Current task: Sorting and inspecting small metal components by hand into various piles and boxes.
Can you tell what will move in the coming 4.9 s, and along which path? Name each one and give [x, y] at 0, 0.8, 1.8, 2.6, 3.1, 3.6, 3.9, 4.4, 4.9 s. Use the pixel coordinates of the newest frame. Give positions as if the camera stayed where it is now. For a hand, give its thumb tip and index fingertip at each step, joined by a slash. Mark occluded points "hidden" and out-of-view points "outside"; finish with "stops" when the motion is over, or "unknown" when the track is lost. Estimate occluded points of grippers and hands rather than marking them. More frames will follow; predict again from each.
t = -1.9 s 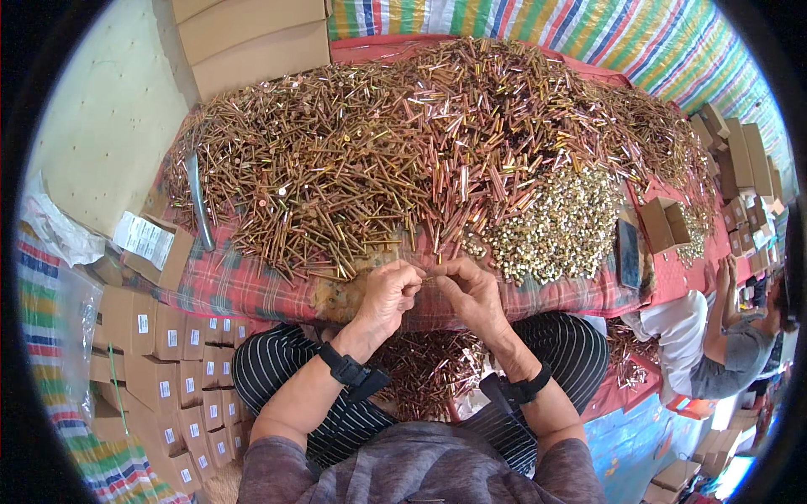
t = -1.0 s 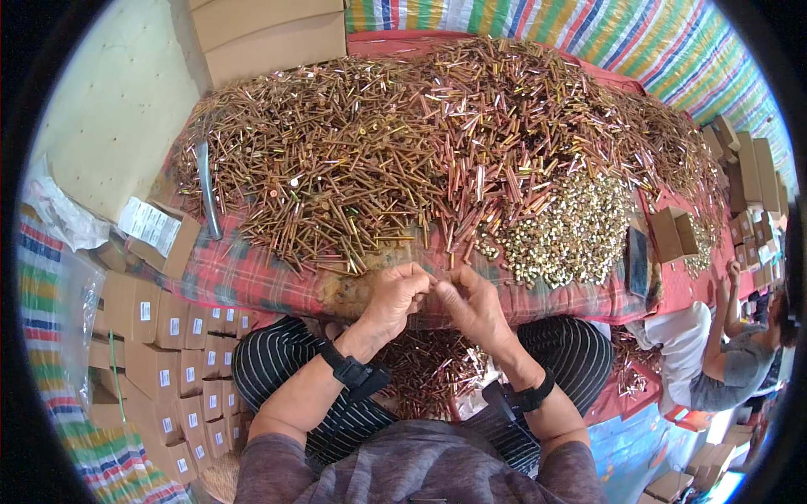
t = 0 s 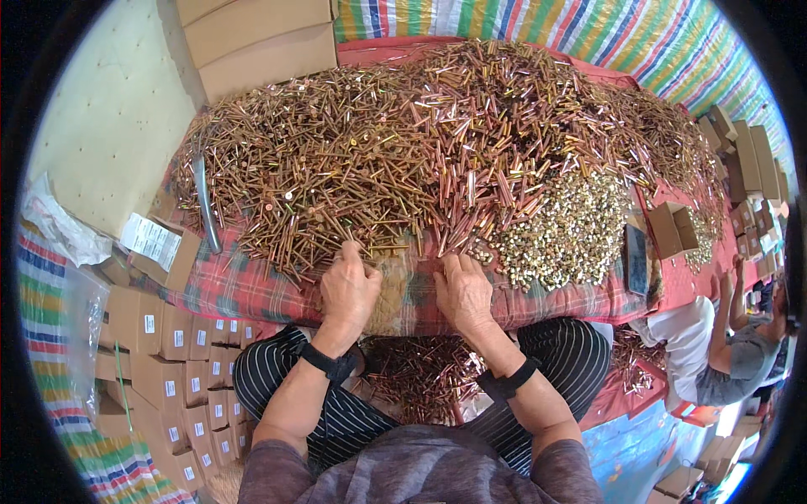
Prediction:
copper-colored sleeve anchor: hidden hidden [446, 266] [442, 274] [431, 273] [430, 273] [436, 276] stops
left hand: [372, 271]/[357, 249] [406, 260]/[404, 247] [442, 279]/[447, 275] [441, 275]/[445, 271] [429, 274]/[434, 276] [423, 274]/[429, 273] [428, 276]/[432, 274] stops
right hand: [440, 276]/[447, 264] [460, 264]/[469, 258] [453, 277]/[455, 249] [454, 279]/[449, 275] [467, 271]/[471, 265] [482, 266]/[480, 259] [456, 274]/[455, 269] [444, 288]/[442, 275] [452, 279]/[450, 273]

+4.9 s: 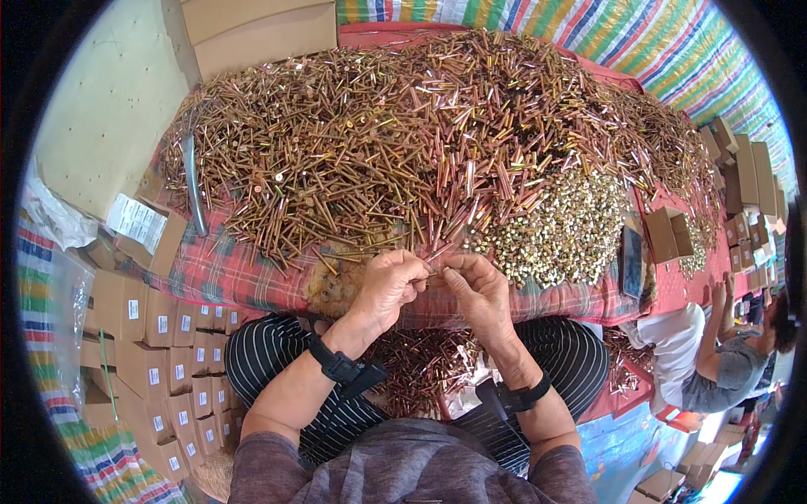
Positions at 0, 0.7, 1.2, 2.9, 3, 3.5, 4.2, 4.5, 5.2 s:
right hand: [447, 271]/[446, 265] [441, 281]/[443, 279] [435, 285]/[440, 289] [479, 250]/[480, 243] [477, 252]/[478, 246] [466, 254]/[463, 248] [447, 269]/[445, 264] [448, 272]/[447, 276] [446, 271]/[453, 278]

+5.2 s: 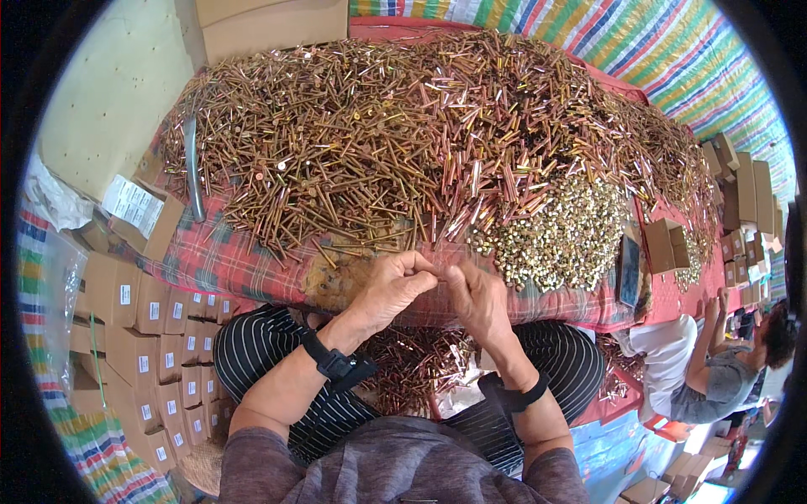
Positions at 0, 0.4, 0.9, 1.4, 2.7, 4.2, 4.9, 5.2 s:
brass screw: hidden hidden hidden [424, 242] [445, 259] [441, 264] [434, 272] [437, 274]
copper-colored metal sleeve: hidden hidden hidden [492, 242] [473, 246] hidden hidden hidden
left hand: [434, 278]/[434, 276] [413, 269]/[412, 260] [388, 247]/[384, 243] [423, 253]/[427, 248] [427, 264]/[443, 260] [429, 267]/[435, 266] [428, 272]/[430, 270] [432, 276]/[434, 276]
right hand: [447, 270]/[454, 277] [479, 249]/[488, 257] [505, 210]/[514, 201] [497, 248]/[502, 242] [470, 253]/[482, 227] [458, 261]/[456, 251] [442, 272]/[446, 273] [447, 266]/[448, 278]

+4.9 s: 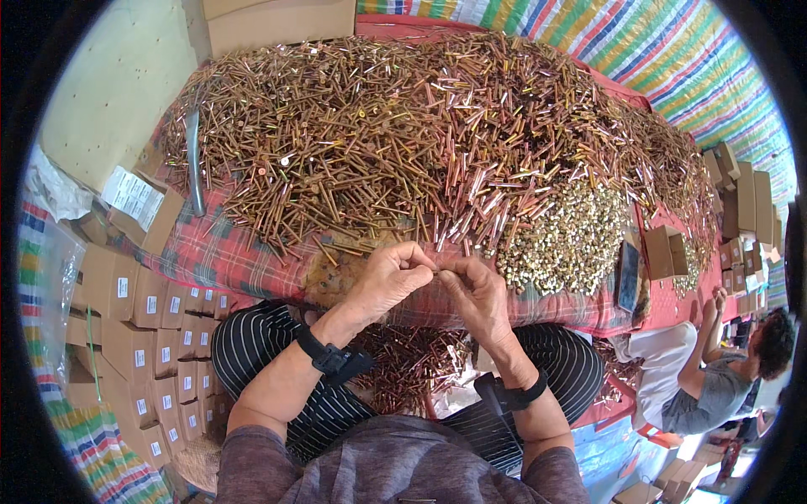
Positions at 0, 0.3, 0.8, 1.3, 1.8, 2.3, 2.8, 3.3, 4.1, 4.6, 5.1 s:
brass screw: hidden hidden hidden [397, 256] [390, 259] [410, 248] [407, 250] [441, 265] [437, 260] [440, 268] [438, 273]
copper-colored metal sleeve: hidden hidden hidden [469, 251] [459, 256] [447, 263] [437, 259] hidden hidden hidden hidden
left hand: [430, 272]/[432, 270] [434, 276]/[435, 276] [435, 281]/[437, 279] [373, 256]/[377, 249] [387, 254]/[386, 246] [413, 236]/[419, 237] [420, 244]/[424, 244] [429, 266]/[438, 266] [429, 261]/[435, 262] [428, 266]/[432, 267] [428, 272]/[430, 271]
right hand: [444, 273]/[448, 273] [449, 267]/[449, 279] [445, 272]/[451, 275] [466, 261]/[475, 255] [462, 265]/[465, 254] [454, 274]/[452, 259] [459, 275]/[451, 256] [491, 245]/[498, 238] [491, 256]/[492, 259] [448, 273]/[445, 265] [444, 278]/[447, 271]

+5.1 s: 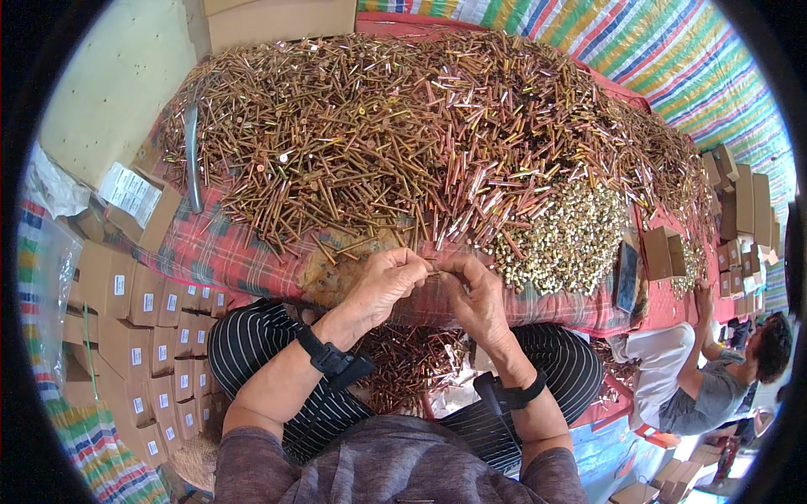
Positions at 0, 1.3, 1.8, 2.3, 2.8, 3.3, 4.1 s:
brass screw: hidden hidden [417, 248] [419, 247] [440, 258] [426, 265] [441, 267]
left hand: [426, 271]/[429, 270] [407, 262]/[406, 252] [414, 258]/[416, 255] [416, 251]/[420, 256] [434, 262]/[438, 259] [434, 274]/[441, 269] [428, 270]/[434, 268]
right hand: [443, 276]/[445, 270] [510, 251]/[511, 246] [491, 260]/[489, 252] [505, 254]/[507, 250] [463, 269]/[455, 256] [452, 282]/[446, 263] [453, 272]/[455, 265]

